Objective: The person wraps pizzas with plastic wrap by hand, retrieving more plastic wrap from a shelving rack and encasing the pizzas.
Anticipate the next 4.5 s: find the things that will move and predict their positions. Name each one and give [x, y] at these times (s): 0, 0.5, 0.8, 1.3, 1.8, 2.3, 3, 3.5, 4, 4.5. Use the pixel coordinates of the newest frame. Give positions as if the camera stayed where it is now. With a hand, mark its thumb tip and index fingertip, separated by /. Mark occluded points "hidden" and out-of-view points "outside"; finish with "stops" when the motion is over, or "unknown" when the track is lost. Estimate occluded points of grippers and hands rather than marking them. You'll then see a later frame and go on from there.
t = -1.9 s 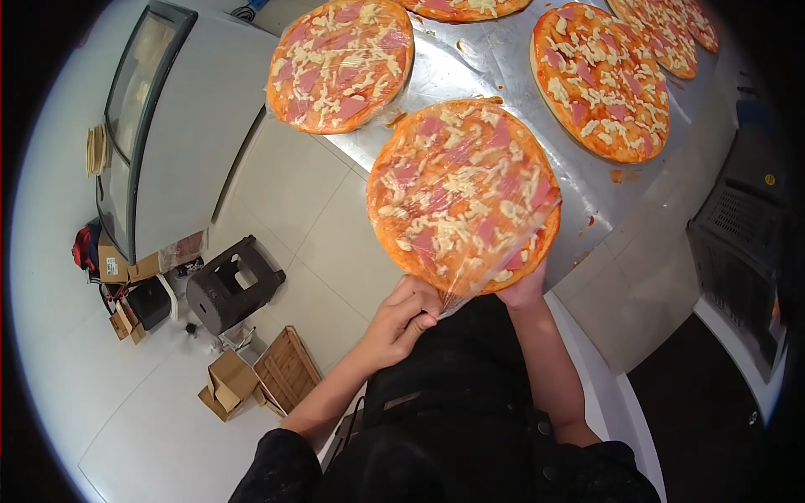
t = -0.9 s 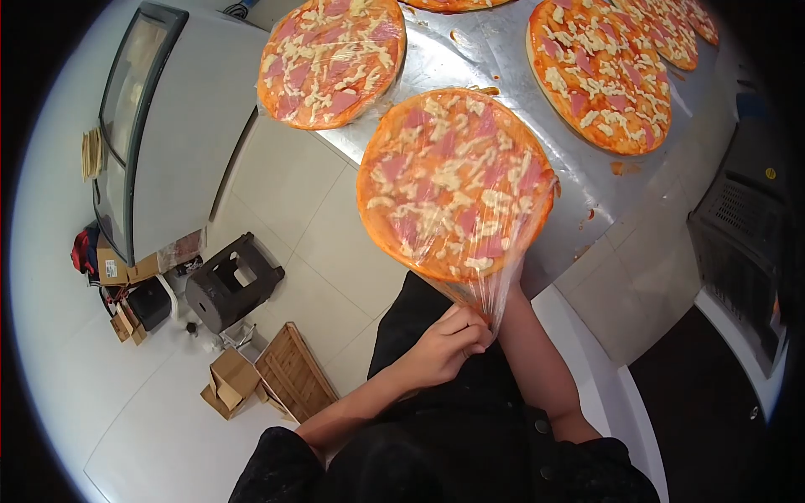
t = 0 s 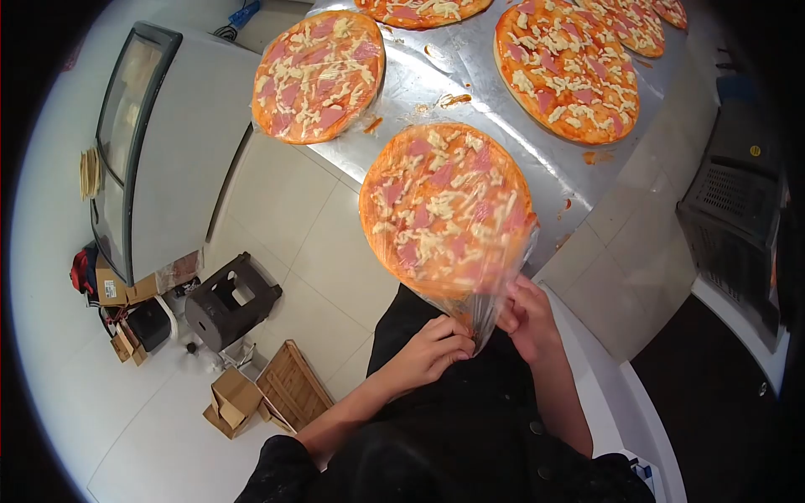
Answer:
clear plastic wrap sheet: [460, 240] [470, 244] [476, 242] [515, 240] [509, 234] [501, 230] [511, 234] [504, 237] [508, 242] [523, 231]
left hand: [467, 357]/[470, 351] [465, 351]/[474, 334] [470, 293]/[473, 277] [553, 305]/[548, 286] [528, 303]/[537, 297] [526, 307]/[535, 294] [539, 199]/[542, 189] [542, 192]/[539, 187] [542, 191]/[538, 184] [535, 206]/[534, 195]
right hand: [509, 284]/[489, 280] [554, 304]/[558, 285] [555, 294]/[552, 281] [583, 305]/[593, 296] [556, 277]/[576, 263] [567, 280]/[576, 275] [546, 262]/[563, 222] [518, 250]/[540, 214] [535, 239]/[562, 206] [594, 214]/[588, 193]

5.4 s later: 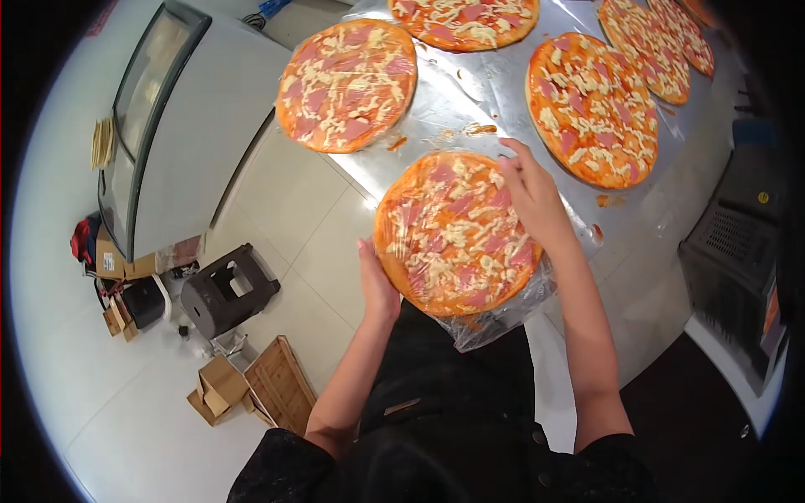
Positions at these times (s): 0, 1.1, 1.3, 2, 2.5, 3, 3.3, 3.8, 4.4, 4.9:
ham and cheese pizza: [458, 233] [473, 220] [473, 220] [473, 220] [473, 220] [473, 220] [471, 225] [459, 225] [448, 219] [448, 219]
clear plastic wrap sheet: [468, 254] [474, 239] [470, 239] [469, 249] [471, 250] [469, 253] [466, 252] [459, 251] [456, 246] [462, 233]
left hand: [357, 242]/[390, 229] [426, 320]/[416, 302] [423, 318]/[418, 312] [426, 338]/[419, 328] [442, 341]/[445, 335] [431, 342]/[412, 317] [424, 339]/[420, 337] [432, 350]/[432, 344] [367, 305]/[379, 295] [362, 170]/[383, 181]
right hand: [504, 161]/[504, 146] [471, 354]/[465, 342] [460, 339]/[464, 320] [482, 329]/[487, 318] [475, 337]/[480, 324] [468, 323]/[476, 305] [451, 318]/[472, 294] [449, 308]/[458, 299] [477, 345]/[475, 336] [502, 126]/[511, 142]

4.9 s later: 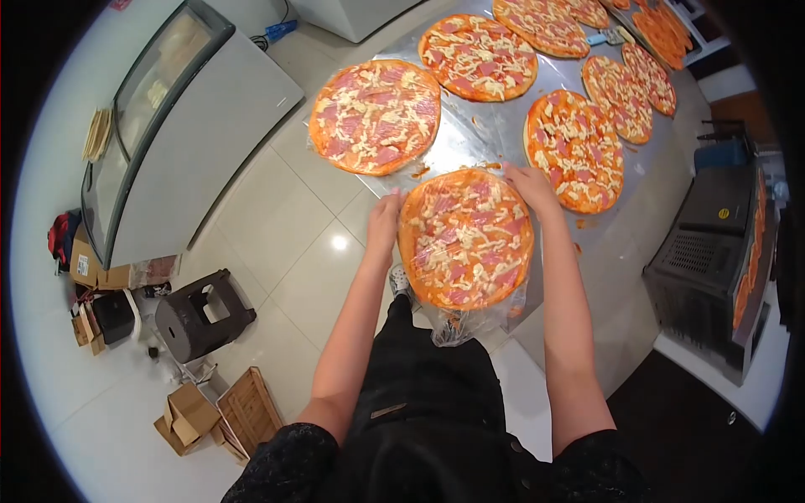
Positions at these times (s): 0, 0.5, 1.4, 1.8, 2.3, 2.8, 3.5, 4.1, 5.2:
left hand: [395, 190]/[408, 202] [402, 191]/[392, 186] [404, 189]/[400, 192] [409, 185]/[410, 189] [394, 181]/[395, 186] [384, 263]/[379, 260] [446, 355]/[448, 347] [418, 308]/[416, 293] [429, 333]/[435, 331]
right hand: [507, 164]/[510, 178] [521, 168]/[525, 167] [477, 164]/[480, 167] [480, 167]/[484, 167] [476, 152]/[482, 154] [511, 270]/[512, 255] [472, 332]/[476, 302] [541, 278]/[543, 272] [540, 296]/[546, 299]

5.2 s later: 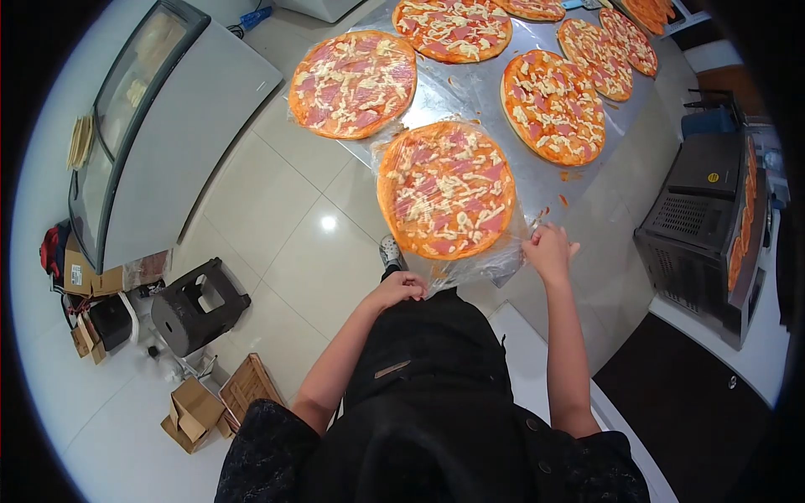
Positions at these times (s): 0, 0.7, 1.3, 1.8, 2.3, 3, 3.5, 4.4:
clear plastic wrap sheet: [454, 213] [450, 216] [454, 219] [466, 215] [479, 229] stops
left hand: [420, 292]/[426, 290] [429, 280]/[427, 282] [421, 279]/[421, 284] [492, 258]/[475, 251] [519, 204]/[521, 197] [512, 203]/[515, 202] [546, 206]/[543, 192] [434, 267]/[444, 239]

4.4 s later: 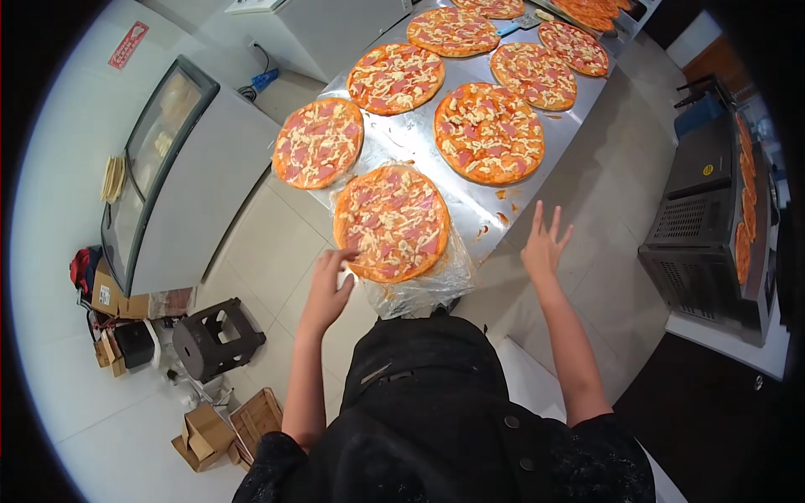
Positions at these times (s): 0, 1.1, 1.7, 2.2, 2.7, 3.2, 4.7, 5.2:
clear plastic wrap sheet: [404, 244] [394, 234] [383, 221] [380, 212] [381, 211] [380, 213] [393, 234] [393, 234]
left hand: [350, 276]/[355, 254] [392, 297]/[415, 290] [342, 269]/[373, 257] [331, 236]/[354, 235] [341, 243]/[348, 232] [335, 237]/[344, 226] [389, 226]/[384, 196] [400, 241]/[394, 211]
right hand: [535, 243]/[540, 202] [434, 275]/[426, 283] [439, 249]/[430, 258] [444, 197]/[445, 205] [433, 204]/[430, 204] [429, 203]/[431, 199] [392, 217]/[387, 191] [403, 234]/[397, 207]

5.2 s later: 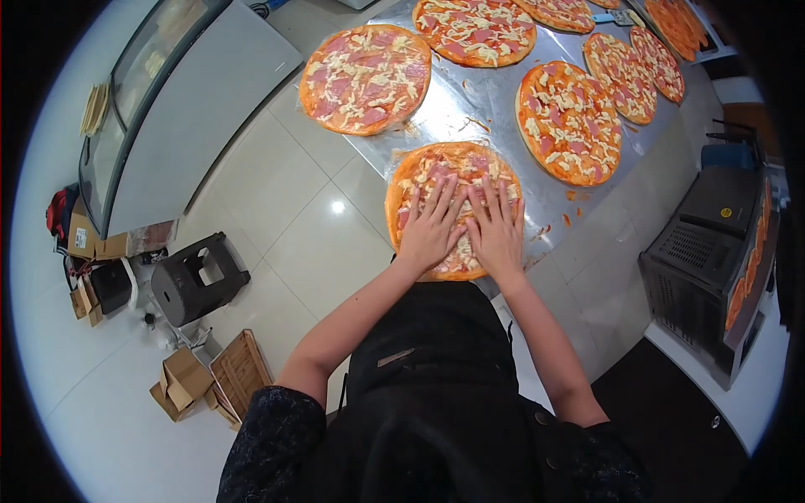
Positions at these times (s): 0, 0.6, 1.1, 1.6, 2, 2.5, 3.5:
ham and cheese pizza: [454, 211] [454, 211] [454, 211] [455, 212] [452, 212] [450, 210] [432, 192]
clear plastic wrap sheet: [454, 215] [454, 215] [454, 215] [456, 216] [453, 216] [452, 214] [435, 195]
left hand: [463, 227]/[465, 190] [463, 246]/[464, 209] [440, 201]/[430, 164] [404, 246]/[438, 264] [407, 239]/[418, 241] [390, 228]/[411, 228] [351, 187]/[384, 182]
right hand: [469, 220]/[470, 187] [470, 234]/[476, 200] [482, 189]/[494, 160] [504, 193]/[521, 200] [507, 217]/[517, 218] [517, 271]/[508, 276] [494, 223]/[504, 189]

